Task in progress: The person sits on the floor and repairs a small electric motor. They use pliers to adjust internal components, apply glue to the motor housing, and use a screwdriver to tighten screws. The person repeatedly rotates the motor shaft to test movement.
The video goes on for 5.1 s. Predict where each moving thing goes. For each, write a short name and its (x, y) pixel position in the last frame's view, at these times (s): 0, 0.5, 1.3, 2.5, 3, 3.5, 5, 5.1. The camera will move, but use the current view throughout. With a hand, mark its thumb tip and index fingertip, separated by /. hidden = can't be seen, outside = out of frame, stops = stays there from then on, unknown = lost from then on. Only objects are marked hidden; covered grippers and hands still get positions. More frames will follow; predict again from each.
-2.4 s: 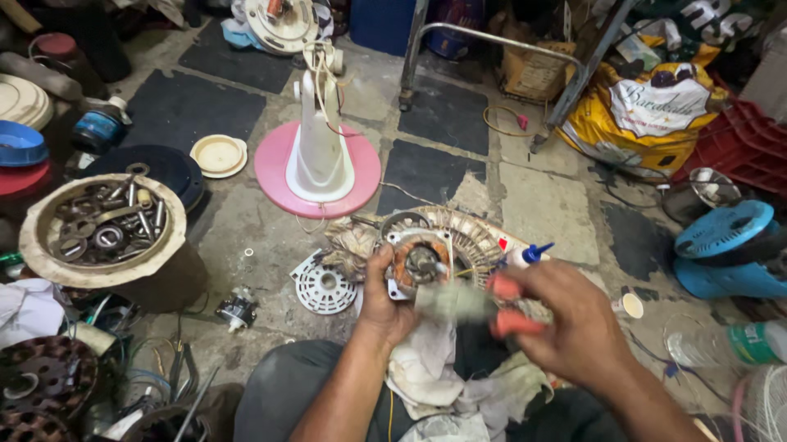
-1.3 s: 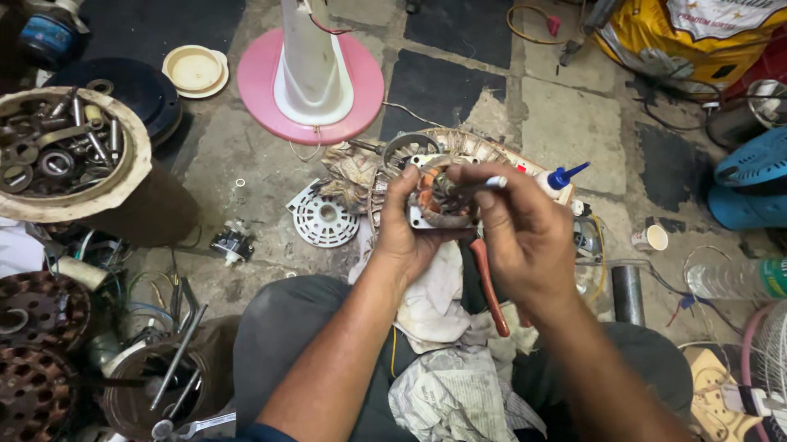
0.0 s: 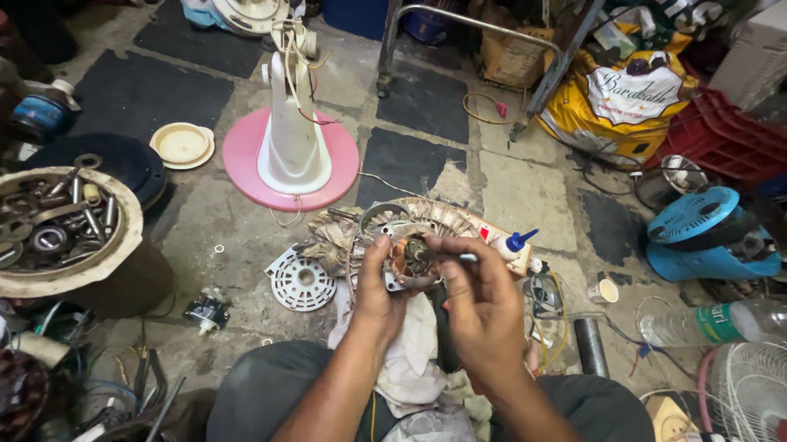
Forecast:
left hand: (381, 237)/(418, 234) (389, 238)/(414, 230) (397, 240)/(415, 230) (396, 234)/(421, 229) (390, 235)/(413, 228) (401, 242)/(411, 229) (421, 266)/(398, 231) (415, 263)/(387, 234)
right hand: (447, 262)/(450, 239) (464, 239)/(484, 247) (481, 240)/(500, 241) (490, 240)/(491, 224) (498, 234)/(505, 210) (493, 240)/(502, 239) (511, 264)/(507, 288) (514, 266)/(510, 279)

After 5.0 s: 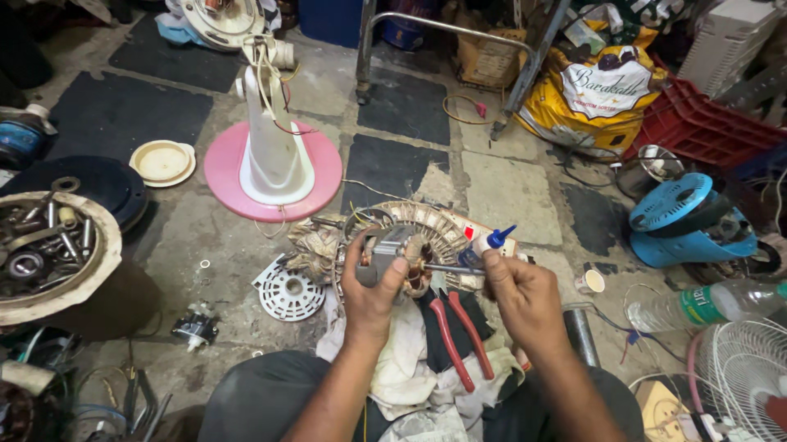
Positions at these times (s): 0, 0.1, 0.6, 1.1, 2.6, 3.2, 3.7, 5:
small fan motor with copper windings and shaft: (393, 262) (393, 261) (390, 259) (390, 258) (394, 252) (272, 218) (323, 225) (341, 226)
round metal motor end cover: (368, 223) (368, 223) (368, 223) (368, 223) (368, 223) (368, 226) (398, 266) (375, 275)
small glue bottle with blue nozzle: (483, 248) (483, 248) (483, 248) (483, 248) (483, 248) (483, 248) (483, 248) (426, 263)
left hand: (400, 264)/(378, 231) (395, 261)/(368, 234) (380, 251)/(367, 230) (372, 249)/(368, 229) (363, 238)/(386, 231) (224, 226)/(275, 197) (279, 229)/(313, 204) (308, 220)/(329, 201)
right hand: (488, 257)/(486, 281) (490, 258)/(488, 271) (473, 281)/(470, 267) (470, 250)/(481, 262) (445, 252)/(443, 240) (375, 254)/(380, 237) (396, 302)/(406, 286) (458, 269)/(437, 242)

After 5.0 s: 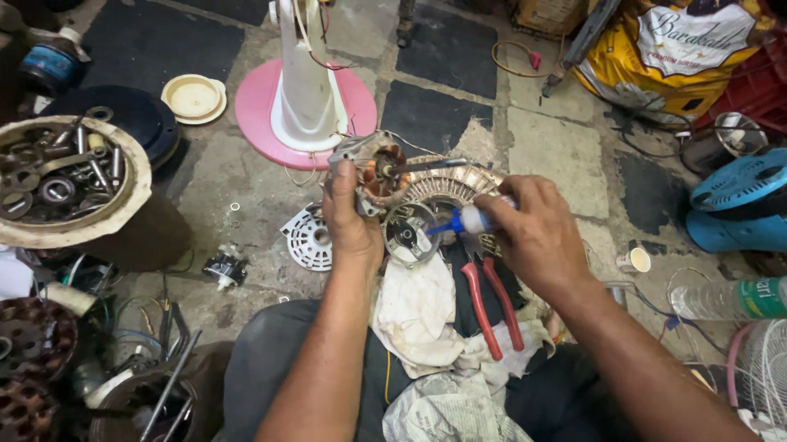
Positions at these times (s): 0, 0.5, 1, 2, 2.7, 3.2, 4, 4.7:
small fan motor with copper windings and shaft: (375, 173) (372, 172) (373, 171) (369, 169) (356, 169) (347, 171) (379, 179) (380, 172)
round metal motor end cover: (411, 232) (411, 232) (411, 232) (411, 232) (411, 232) (411, 232) (515, 179) (497, 178)
small glue bottle with blue nozzle: (477, 219) (453, 219) (446, 215) (439, 215) (501, 184) (494, 166) stops
left hand: (340, 164)/(364, 145) (341, 165)/(363, 151) (342, 164)/(360, 151) (339, 162)/(360, 151) (312, 163)/(338, 143) (299, 170)/(337, 148) (364, 172)/(360, 154) (387, 169)/(359, 145)
right hand: (500, 232)/(479, 199) (481, 232)/(457, 202) (478, 224)/(454, 199) (471, 222)/(450, 202) (485, 194)/(504, 178) (473, 251)/(498, 202) (559, 188)/(518, 153) (493, 200)/(505, 163)

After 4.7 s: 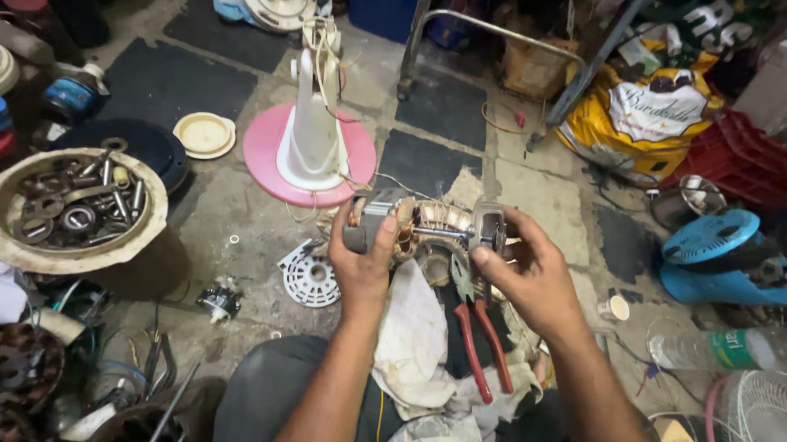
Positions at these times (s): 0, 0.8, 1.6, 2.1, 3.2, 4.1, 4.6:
small fan motor with copper windings and shaft: (381, 226) (388, 247) (395, 254) (395, 261) (405, 266) (427, 254) (412, 245)
round metal motor end cover: (488, 238) (443, 249) (451, 259) (436, 268) (421, 271) (430, 263) (418, 247)
left hand: (388, 224)/(363, 200) (348, 228)/(372, 219) (360, 230)/(388, 225) (361, 236)/(391, 229) (379, 244)/(409, 238) (422, 264)/(420, 239) (397, 241)/(416, 227)
right hand: (484, 257)/(494, 222) (430, 284)/(467, 228) (425, 286)/(460, 213) (413, 292)/(449, 219) (397, 293)/(445, 226) (474, 269)/(450, 254) (471, 367)/(489, 319)

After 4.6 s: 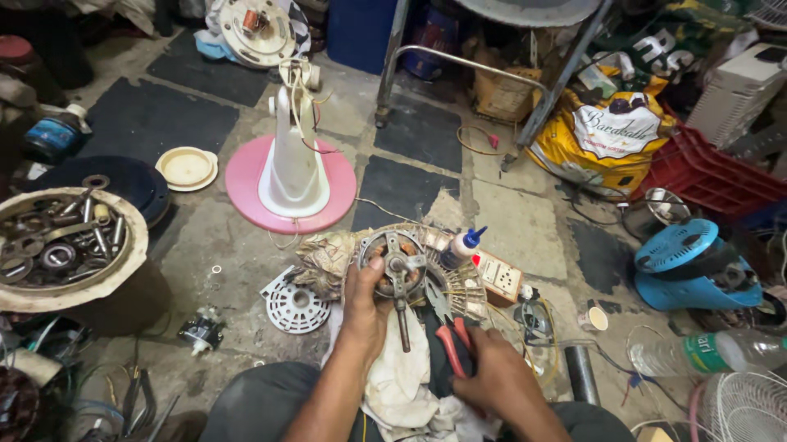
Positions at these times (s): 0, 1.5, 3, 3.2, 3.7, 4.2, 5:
small fan motor with copper windings and shaft: (392, 263) (402, 275) (387, 258) (385, 257) (392, 258) (380, 258) (377, 256)
red-handled pliers: (453, 336) (538, 306) (455, 345) stops
round metal motor end cover: (396, 264) (421, 284) (408, 269) (407, 266) (412, 269) (399, 263) (395, 260)
left hand: (377, 260)/(395, 246) (417, 291)/(384, 251) (422, 285)/(350, 236) (418, 282)/(349, 237) (422, 286)/(356, 235) (410, 277)/(347, 237) (409, 272)/(347, 236)
right hand: (458, 381)/(473, 332) (507, 313)/(528, 298) (490, 294)/(475, 332) (474, 302)/(466, 318) (483, 295)/(478, 338) (462, 304)/(467, 301) (482, 283)/(474, 317)

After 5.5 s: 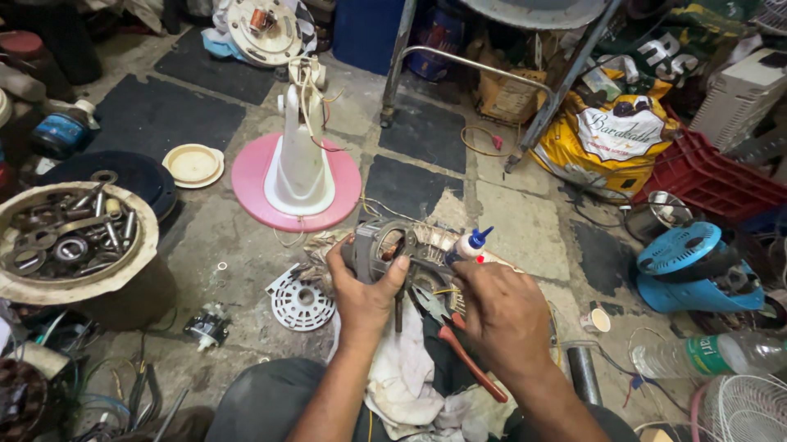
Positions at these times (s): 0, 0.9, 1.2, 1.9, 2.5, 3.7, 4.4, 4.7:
small fan motor with copper windings and shaft: (381, 253) (402, 268) (414, 273) (417, 297) (378, 268) (373, 258) stops
red-handled pliers: (457, 339) (457, 339) (457, 339) (457, 339) (451, 334) (482, 349) (451, 299) (446, 300)
round metal motor end cover: (396, 252) (408, 271) (428, 279) (420, 300) (381, 266) (378, 257) stops
left hand: (404, 260)/(356, 236) (395, 272)/(388, 250) (419, 285)/(396, 254) (393, 267)/(418, 267) (361, 260)/(380, 249) (349, 254)/(371, 239) (350, 253)/(366, 237) (353, 252)/(363, 239)
right hand: (465, 290)/(462, 272) (428, 277)/(417, 261) (454, 264)/(425, 259) (412, 260)/(420, 262) (449, 357)/(463, 324) (475, 356)/(460, 316) (448, 314)/(459, 289) (432, 315)/(448, 296)

